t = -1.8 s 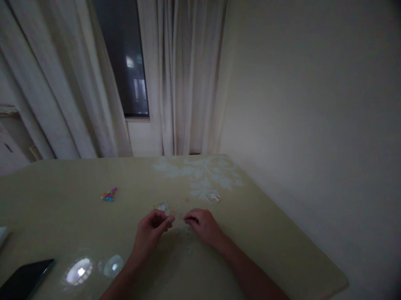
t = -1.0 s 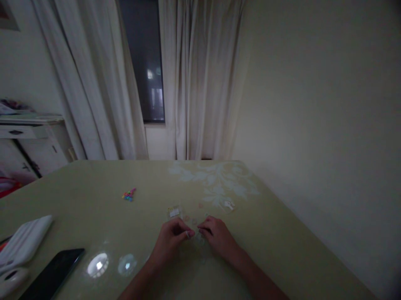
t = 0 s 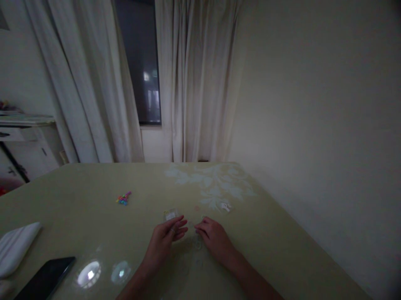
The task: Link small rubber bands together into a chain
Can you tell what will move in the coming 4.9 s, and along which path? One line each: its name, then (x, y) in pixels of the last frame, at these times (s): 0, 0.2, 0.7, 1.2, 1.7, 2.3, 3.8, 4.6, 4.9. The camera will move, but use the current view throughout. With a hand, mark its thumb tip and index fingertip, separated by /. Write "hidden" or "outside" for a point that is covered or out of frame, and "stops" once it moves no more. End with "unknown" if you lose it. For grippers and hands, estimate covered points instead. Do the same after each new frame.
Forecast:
left hand: (181, 222)/(184, 218) (178, 219)/(182, 215) (178, 220)/(183, 226) (184, 228)/(183, 228) (185, 233)/(190, 233) (178, 246)/(183, 248) (183, 235)/(185, 236) (183, 231)/(185, 233) (181, 230)/(185, 231)
right hand: (198, 228)/(193, 231) (198, 228)/(193, 231) (199, 225)/(194, 225) (196, 233)/(193, 233) (196, 233)/(196, 234) (202, 255)/(194, 257) (200, 263)/(194, 261) (199, 257)/(193, 258) (201, 263)/(195, 260)

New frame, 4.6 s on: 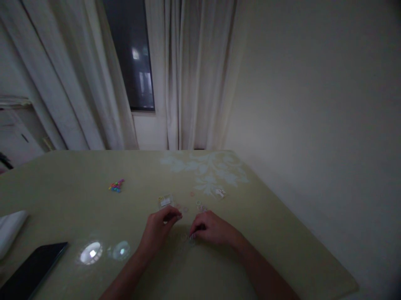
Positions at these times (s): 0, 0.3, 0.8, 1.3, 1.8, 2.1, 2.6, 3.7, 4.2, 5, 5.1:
bunch of light blue rubber bands: (179, 217) (179, 216) (179, 215) (179, 216) (181, 220) (184, 223) (183, 222) hidden (189, 228) (179, 217) (179, 217)
left hand: (179, 215)/(180, 217) (177, 215)/(180, 215) (179, 214)/(180, 214) (178, 216)/(182, 216) (179, 219)/(183, 219) (182, 221)/(186, 222) (181, 220)/(187, 218) (183, 228)/(194, 224) (184, 225)/(192, 224) (180, 216)/(180, 214) (181, 216)/(181, 214)
right hand: (194, 238)/(188, 238) (196, 242)/(190, 240) (195, 238)/(189, 238) (195, 241)/(190, 241) (191, 231)/(191, 228) (187, 224)/(187, 225) (184, 219)/(183, 220) (186, 226)/(186, 229) (187, 225)/(186, 228) (193, 227)/(193, 225) (195, 228)/(194, 227)

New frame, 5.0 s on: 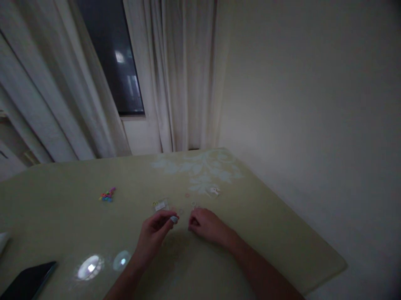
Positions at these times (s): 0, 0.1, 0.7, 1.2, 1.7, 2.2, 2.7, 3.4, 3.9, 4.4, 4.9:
bunch of light blue rubber bands: (174, 220) (175, 220) (179, 227) (177, 221) (178, 223) (180, 226) (180, 222) stops
left hand: (175, 219)/(176, 217) (176, 219)/(177, 216) (179, 226)/(181, 222) (178, 221)/(178, 221) (178, 222)/(178, 221) (181, 224)/(183, 222) (180, 221)/(181, 218) stops
right hand: (191, 228)/(190, 226) (192, 229)/(191, 228) (182, 224)/(185, 225) (200, 209)/(200, 209) (198, 221)/(197, 221) (183, 222)/(185, 223) (196, 205)/(194, 202) (196, 208)/(196, 208) (195, 208)/(195, 209) (183, 219)/(185, 222) (180, 220)/(184, 222)

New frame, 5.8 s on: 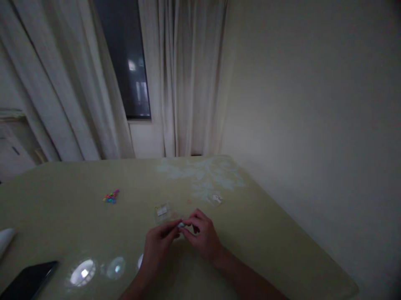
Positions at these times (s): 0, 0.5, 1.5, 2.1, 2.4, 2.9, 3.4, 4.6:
bunch of light blue rubber bands: (181, 225) (181, 225) (183, 223) (184, 222) (184, 224) (184, 223) (184, 223) (160, 217)
left hand: (180, 227)/(182, 221) (182, 227)/(184, 222) (184, 226)/(186, 221) (183, 226)/(185, 220) (184, 227)/(186, 223) (183, 225)/(186, 223) (183, 225)/(186, 222) (163, 221)/(160, 202)
right hand: (181, 230)/(180, 225) (182, 227)/(183, 228) (185, 225)/(187, 226) (185, 225)/(187, 227) (185, 225)/(186, 228) (185, 225)/(185, 228) (185, 225)/(185, 227) (165, 214)/(165, 214)

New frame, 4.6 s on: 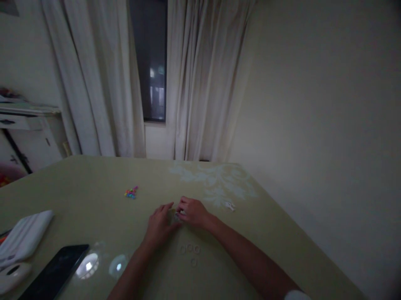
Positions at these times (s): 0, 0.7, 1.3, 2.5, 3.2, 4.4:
left hand: (175, 221)/(173, 203) (176, 234)/(179, 229) (174, 249)/(174, 248) (174, 243)/(177, 244) (182, 242)/(185, 247) (184, 221)/(187, 222)
right hand: (178, 215)/(179, 215) (192, 236)/(191, 234) (208, 222)/(207, 222) (209, 225)/(207, 227) (218, 203)/(219, 206) (186, 267)/(185, 266)

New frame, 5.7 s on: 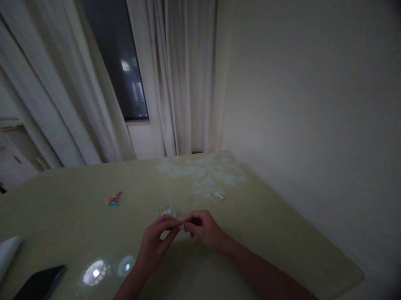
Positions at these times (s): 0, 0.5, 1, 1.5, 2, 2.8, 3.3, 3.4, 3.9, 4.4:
bunch of pale pink rubber bands: (183, 227) (184, 223) (184, 225) (182, 228) (180, 226) (186, 221) (173, 211) (172, 213) (170, 216) (169, 218)
left hand: (179, 226)/(184, 224) (178, 225)/(178, 225) (178, 225)/(183, 222) (181, 228)/(185, 227) (180, 225)/(182, 222) (180, 219)/(180, 215) (167, 221)/(164, 204) (168, 220)/(165, 205) (179, 227)/(187, 215) (185, 237)/(189, 242)
right hand: (181, 226)/(181, 228) (183, 222)/(181, 225) (184, 224)/(181, 228) (183, 226)/(182, 231) (182, 227)/(183, 225) (186, 223)/(186, 224) (174, 211)/(172, 213) (175, 213)/(174, 216) (209, 208)/(207, 208) (205, 214)/(205, 213)

